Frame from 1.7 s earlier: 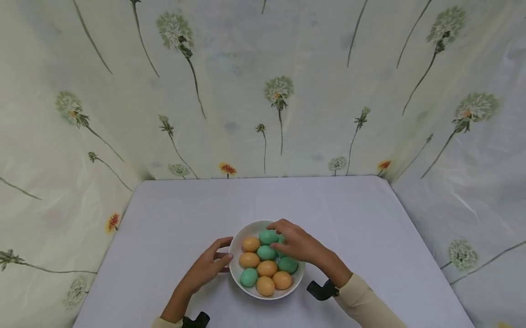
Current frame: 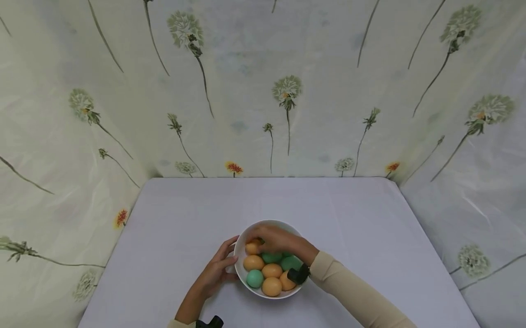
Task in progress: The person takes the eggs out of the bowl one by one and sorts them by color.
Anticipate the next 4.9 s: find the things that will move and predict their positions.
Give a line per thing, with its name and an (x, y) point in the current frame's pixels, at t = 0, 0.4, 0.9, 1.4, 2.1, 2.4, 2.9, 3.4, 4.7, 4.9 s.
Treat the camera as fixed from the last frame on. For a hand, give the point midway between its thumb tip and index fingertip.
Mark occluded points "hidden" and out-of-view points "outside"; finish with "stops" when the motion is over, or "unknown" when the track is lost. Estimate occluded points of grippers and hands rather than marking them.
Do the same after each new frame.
orange egg: (254, 248) (253, 252) (254, 249) (257, 245) (276, 235) (290, 232) (316, 231) (330, 239) (332, 244) (331, 240)
right hand: (261, 244) (260, 249) (260, 246) (262, 240) (283, 232) (295, 229) (322, 229) (335, 236) (338, 239) (336, 235)

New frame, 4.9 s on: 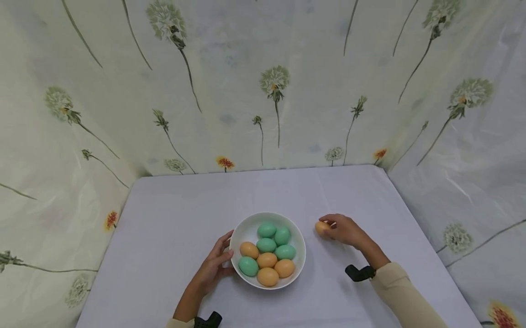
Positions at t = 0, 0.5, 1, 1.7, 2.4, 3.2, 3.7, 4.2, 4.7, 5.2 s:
right hand: (329, 224) (328, 218) (329, 216) (307, 213) (275, 229) (258, 244) (258, 250) (260, 255) (260, 257) (265, 250)

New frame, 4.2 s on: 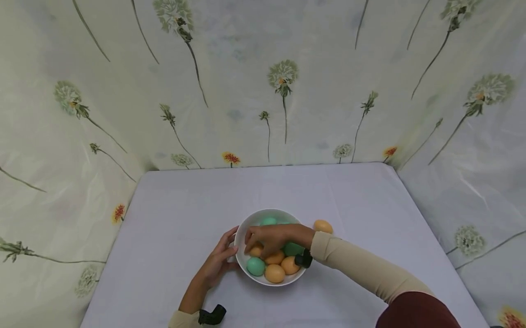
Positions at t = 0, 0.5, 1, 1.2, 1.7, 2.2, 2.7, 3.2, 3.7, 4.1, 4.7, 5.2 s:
orange egg: (256, 251) (258, 250) (264, 244) (272, 236) (314, 208) (335, 212) (337, 220) stops
right hand: (265, 253) (265, 254) (270, 247) (277, 238) (316, 212) (338, 213) (339, 220) (339, 221) (339, 219) (343, 211) (317, 206) (291, 216)

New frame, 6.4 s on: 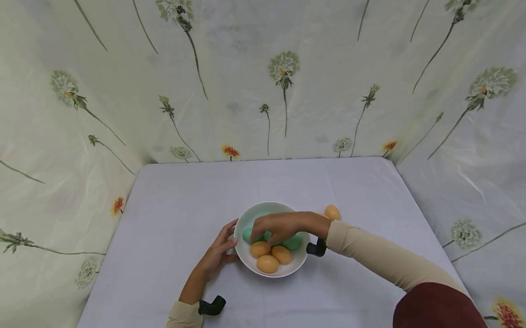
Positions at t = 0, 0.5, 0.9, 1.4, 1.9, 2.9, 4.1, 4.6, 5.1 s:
orange egg: (260, 249) (260, 249) (258, 252) (257, 252) (262, 243) (310, 204) (351, 206) (349, 210) (349, 210)
right hand: (270, 242) (269, 248) (268, 252) (265, 254) (268, 244) (313, 205) (352, 205) (350, 209) (349, 210)

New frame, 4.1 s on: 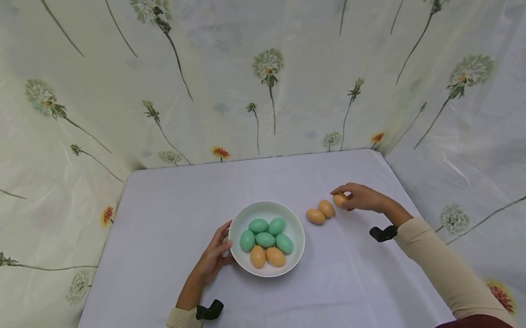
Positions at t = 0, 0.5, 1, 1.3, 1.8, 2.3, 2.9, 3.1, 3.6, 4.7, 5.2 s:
right hand: (344, 198) (342, 203) (341, 204) (340, 203) (342, 201) (345, 194) (321, 196) (312, 200) (292, 216) (268, 246) (270, 254)

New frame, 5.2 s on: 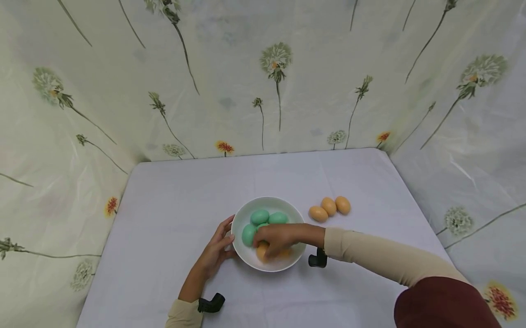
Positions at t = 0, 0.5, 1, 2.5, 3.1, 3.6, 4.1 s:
orange egg: (263, 251) (265, 255) (266, 257) (337, 191) (357, 193) (358, 200) (355, 203)
right hand: (273, 250) (275, 255) (275, 259) (337, 191) (356, 191) (357, 199) (356, 202)

